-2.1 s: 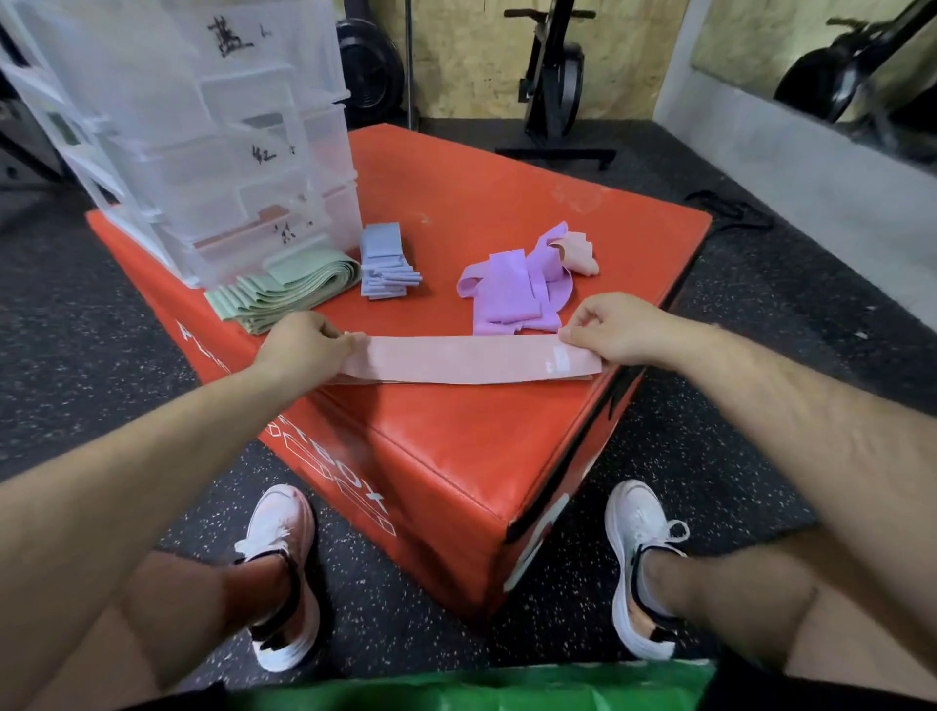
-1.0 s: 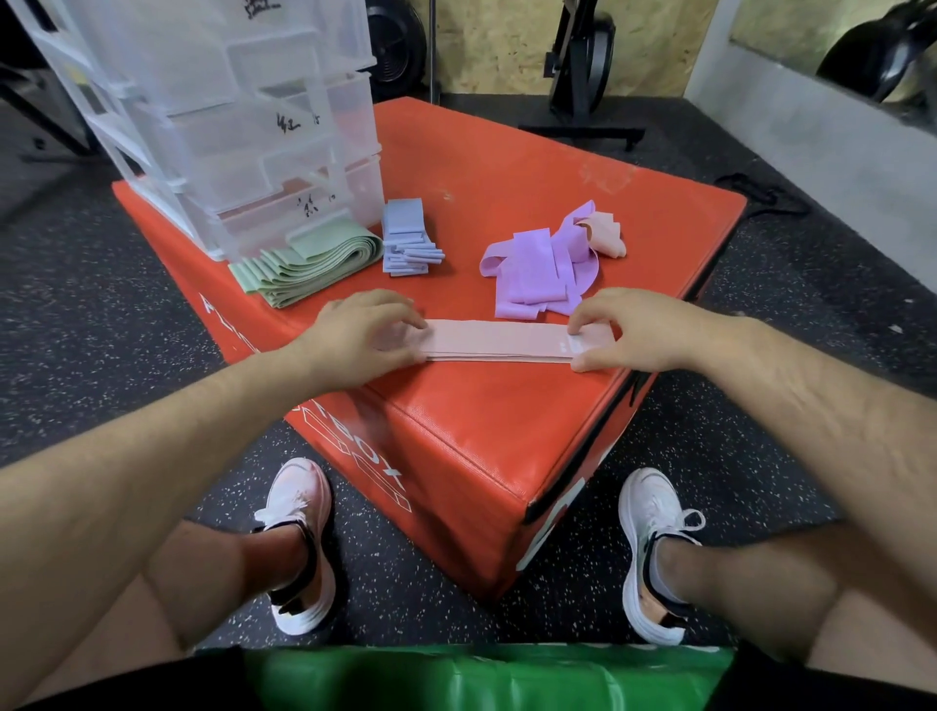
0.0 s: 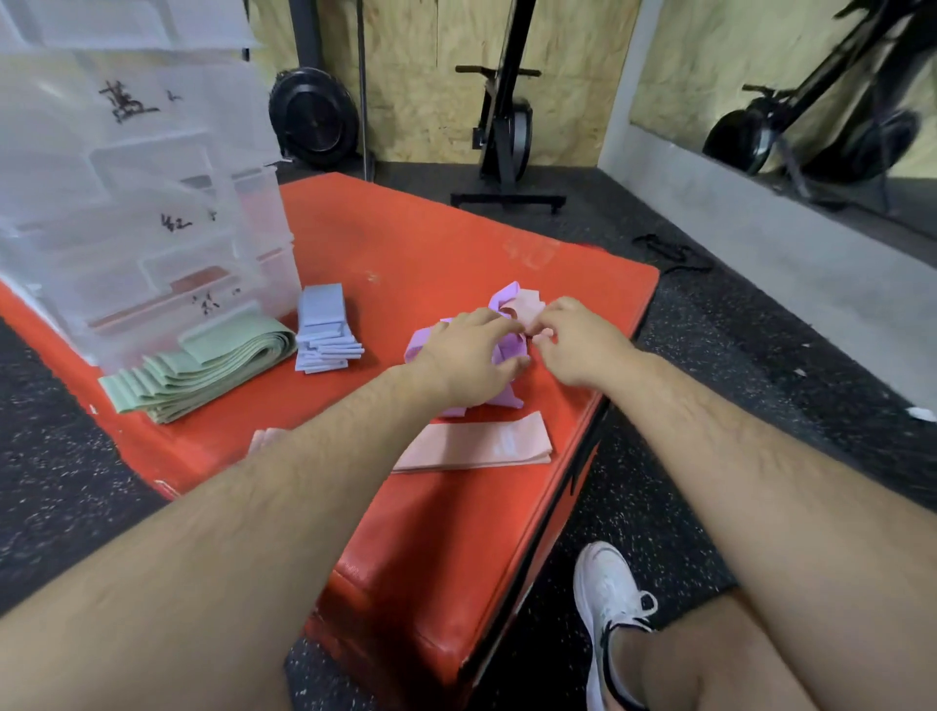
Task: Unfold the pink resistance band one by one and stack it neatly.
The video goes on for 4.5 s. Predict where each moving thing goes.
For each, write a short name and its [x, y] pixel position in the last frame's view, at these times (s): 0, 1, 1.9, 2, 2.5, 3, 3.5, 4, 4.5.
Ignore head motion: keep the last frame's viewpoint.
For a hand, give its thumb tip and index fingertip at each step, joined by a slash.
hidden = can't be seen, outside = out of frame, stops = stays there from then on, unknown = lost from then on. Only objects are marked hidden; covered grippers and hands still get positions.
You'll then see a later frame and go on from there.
pink resistance band: [527, 309] [524, 247] [341, 307] [340, 311] [360, 319] [343, 354] [354, 373] [331, 338] [351, 342]
left hand: [522, 356]/[522, 327] [503, 269]/[504, 256] [345, 339]/[304, 295] [353, 344]/[311, 298] [351, 355]/[323, 306] [292, 289]/[320, 296] [321, 296]/[328, 316] [304, 286]/[292, 306] [220, 292]/[227, 302]
right hand: [537, 338]/[528, 335] [560, 241]/[547, 239] [397, 257]/[371, 238] [384, 259]/[359, 241] [417, 282]/[396, 276] [372, 305]/[352, 299] [344, 311]/[352, 311] [330, 346]/[342, 328] [451, 361]/[445, 340]

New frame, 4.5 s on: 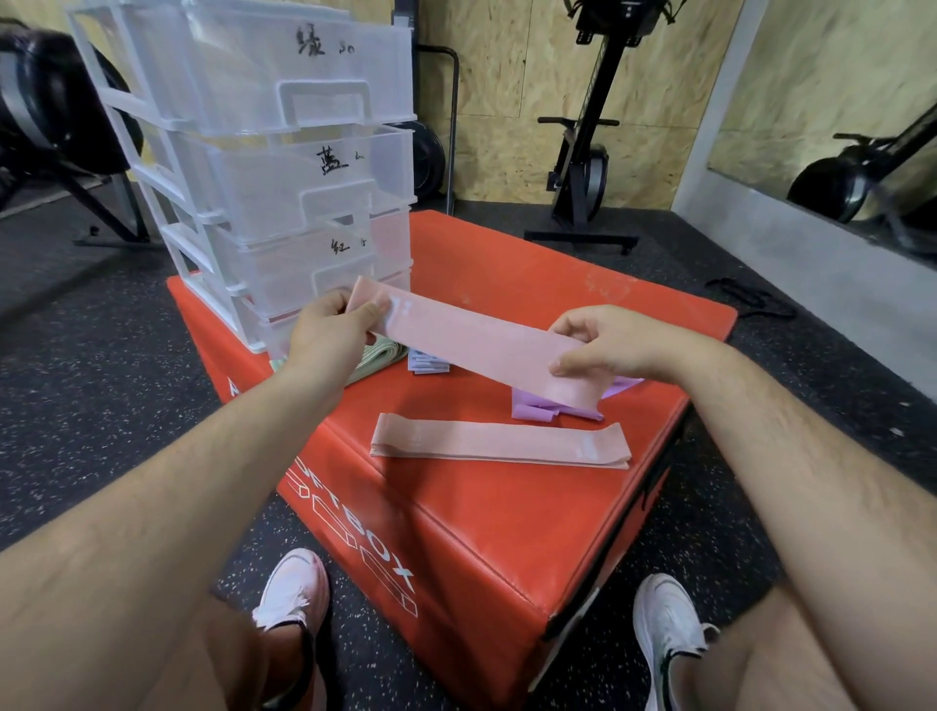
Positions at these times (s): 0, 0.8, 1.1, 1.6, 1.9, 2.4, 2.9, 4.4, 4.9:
pink resistance band: [477, 343] [507, 445] [508, 441] [504, 440] [507, 440] [527, 440] [540, 441] hidden hidden
stack of pink resistance bands: [501, 454] [501, 454] [501, 454] [501, 454] [501, 454] [520, 448] [527, 447] [497, 447] [475, 447]
left hand: [380, 299]/[384, 307] [412, 420]/[392, 437] [410, 420]/[391, 432] [435, 432]/[416, 405] [482, 471]/[490, 431] [508, 466]/[522, 441] [528, 472]/[534, 454] [431, 455]/[428, 440] [438, 443]/[424, 409]
right hand: [551, 368]/[546, 351] [590, 431]/[598, 426] [601, 423]/[603, 410] [588, 436]/[594, 425] [588, 469]/[577, 432] [618, 439]/[629, 438] [604, 450]/[611, 448] [465, 413]/[470, 406] [423, 412]/[434, 426]

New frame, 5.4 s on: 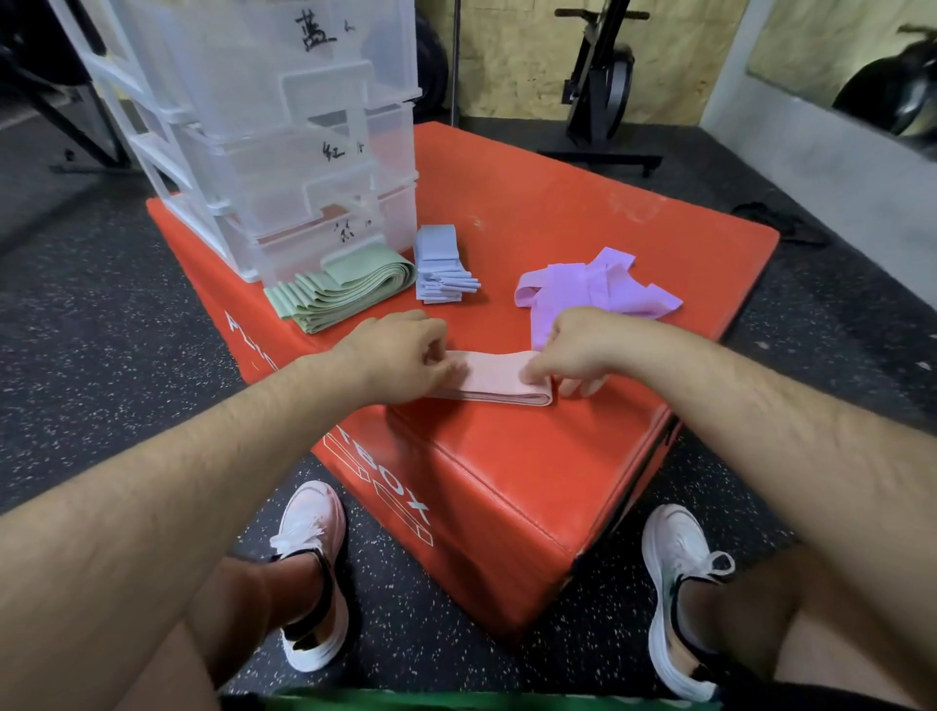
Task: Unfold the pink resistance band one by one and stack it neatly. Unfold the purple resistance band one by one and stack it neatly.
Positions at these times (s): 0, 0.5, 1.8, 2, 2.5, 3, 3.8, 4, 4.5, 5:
stack of pink resistance bands: [490, 377] [502, 344] [368, 315] [370, 314] stops
purple resistance band: hidden hidden hidden hidden [580, 299] [571, 292] [624, 190] [615, 192] [572, 177] [564, 246]
left hand: [462, 363]/[434, 359] [499, 352]/[498, 336] [367, 327]/[376, 303] [418, 314]/[422, 286] [567, 334]/[563, 296] [560, 277]/[562, 277] [596, 148]/[591, 161] [589, 132]/[577, 153] [521, 170]/[539, 148] [553, 158]/[539, 165]
right hand: [528, 379]/[551, 377] [540, 331]/[532, 322] [396, 307]/[391, 303] [447, 301]/[440, 293] [615, 320]/[593, 309] [613, 290]/[599, 280] [656, 125]/[642, 130] [662, 124]/[650, 134] [647, 169]/[630, 171] [602, 168]/[607, 146]

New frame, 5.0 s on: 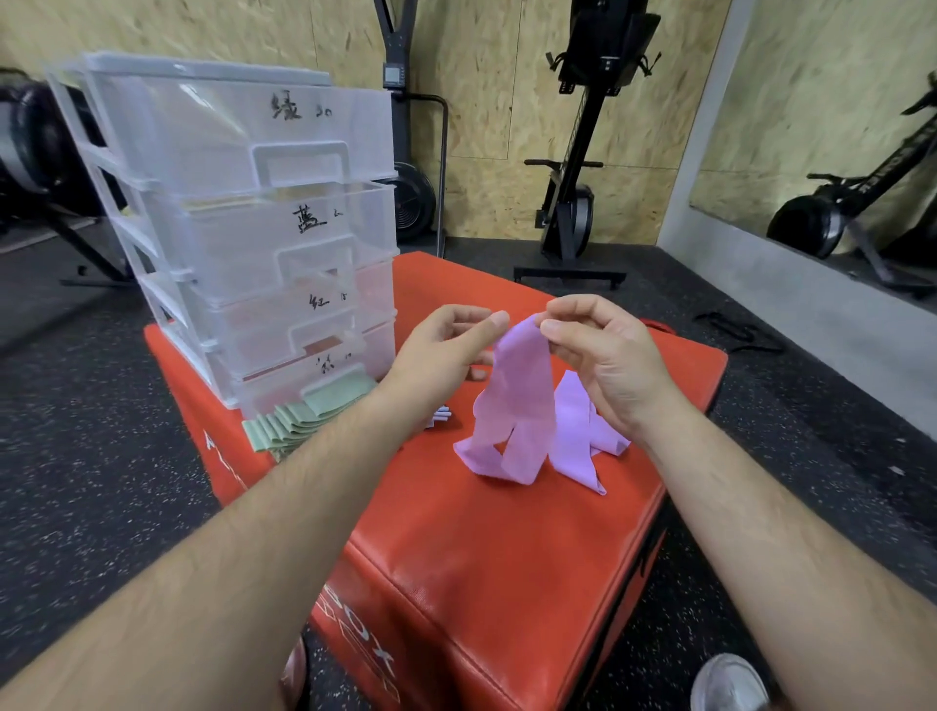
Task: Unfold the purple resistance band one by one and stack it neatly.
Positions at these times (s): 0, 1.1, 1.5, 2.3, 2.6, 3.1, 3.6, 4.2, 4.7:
purple resistance band: [515, 396] [489, 421] [518, 412] [493, 441] [503, 491] [501, 511] stops
purple resistance band: [575, 437] [575, 437] [575, 437] [575, 437] [575, 437] [575, 437] [576, 435] [539, 402] [513, 418]
left hand: [503, 321]/[493, 322] [481, 360]/[506, 339] [498, 342]/[492, 347] [382, 380]/[375, 390] [394, 457]/[386, 467] [367, 498]/[379, 494] [474, 455]/[479, 459] [517, 369]/[516, 375] [479, 365]/[469, 381]
right hand: [544, 330]/[547, 313] [506, 371]/[514, 355] [507, 356]/[501, 357] [582, 482]/[581, 468] [594, 495]/[597, 478] [606, 507]/[615, 509] [580, 455]/[576, 447] [553, 394]/[524, 379] [505, 417]/[511, 411]

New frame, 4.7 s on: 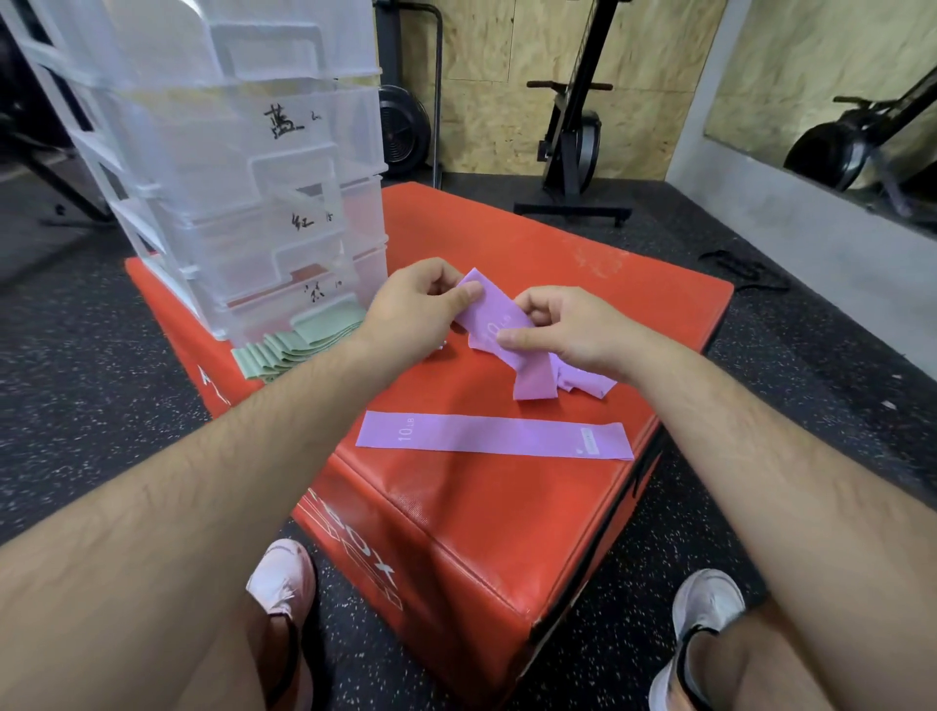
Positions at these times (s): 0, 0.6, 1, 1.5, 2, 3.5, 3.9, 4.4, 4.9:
purple resistance band: [508, 333] [510, 365] [498, 435] [496, 437] [500, 435] [500, 435] [500, 435] [500, 435] hidden
purple resistance band: [589, 381] [589, 381] [589, 381] [589, 381] [584, 358] [467, 342] [488, 333] [504, 422] [498, 440]
left hand: [473, 284]/[463, 302] [387, 322]/[375, 336] [390, 408]/[364, 418] [377, 415]/[369, 416] [523, 372]/[520, 371] [423, 288]/[422, 289] [368, 279]/[367, 280] [384, 388]/[378, 390] [370, 414]/[378, 414]
right hand: [501, 338]/[507, 333] [611, 386]/[607, 365] [604, 439]/[604, 420] [601, 432]/[601, 434] [586, 396]/[589, 378] [505, 391]/[517, 381] [586, 378]/[598, 373] [628, 426]/[619, 395] [615, 441]/[609, 438]

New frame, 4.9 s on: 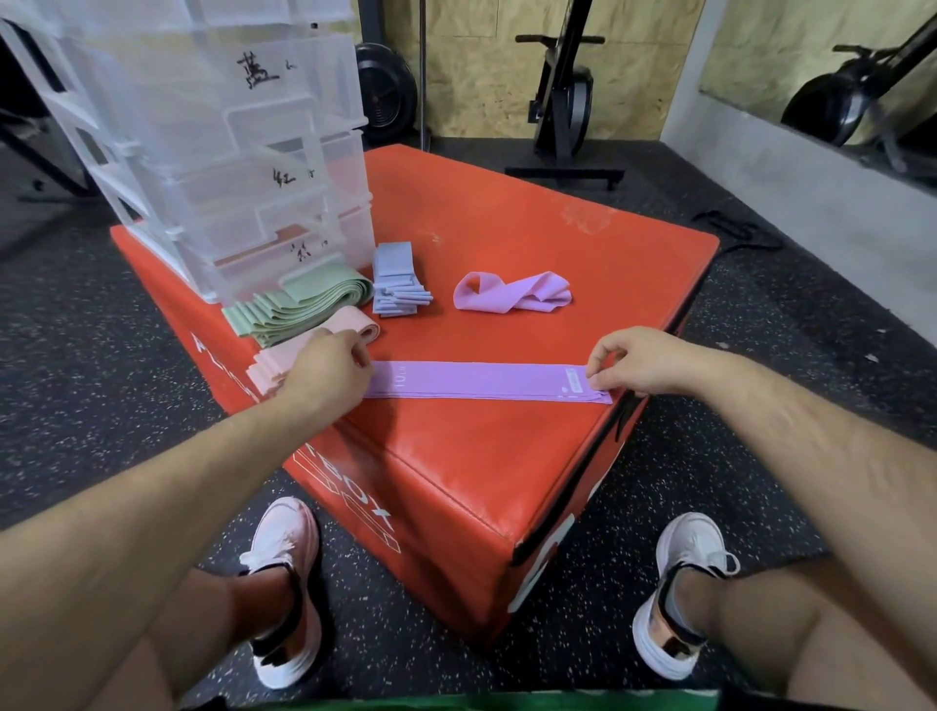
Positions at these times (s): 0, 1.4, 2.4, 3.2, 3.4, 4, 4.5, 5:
purple resistance band: [511, 292] [527, 259] [508, 286] [493, 258] [483, 277] [465, 264] [484, 296] [486, 344]
left hand: [361, 367]/[368, 367] [508, 229]/[502, 229] [519, 250]/[496, 234] [478, 192]/[457, 209] [482, 207]/[479, 214] [426, 202]/[428, 183] [368, 218]/[388, 211] [381, 322]/[360, 308]
right hand: [596, 385]/[591, 383] [541, 229]/[532, 197] [535, 232]/[530, 229] [520, 211]/[516, 204] [497, 227]/[488, 231] [460, 269]/[465, 263] [538, 335]/[544, 331] [590, 350]/[590, 340]

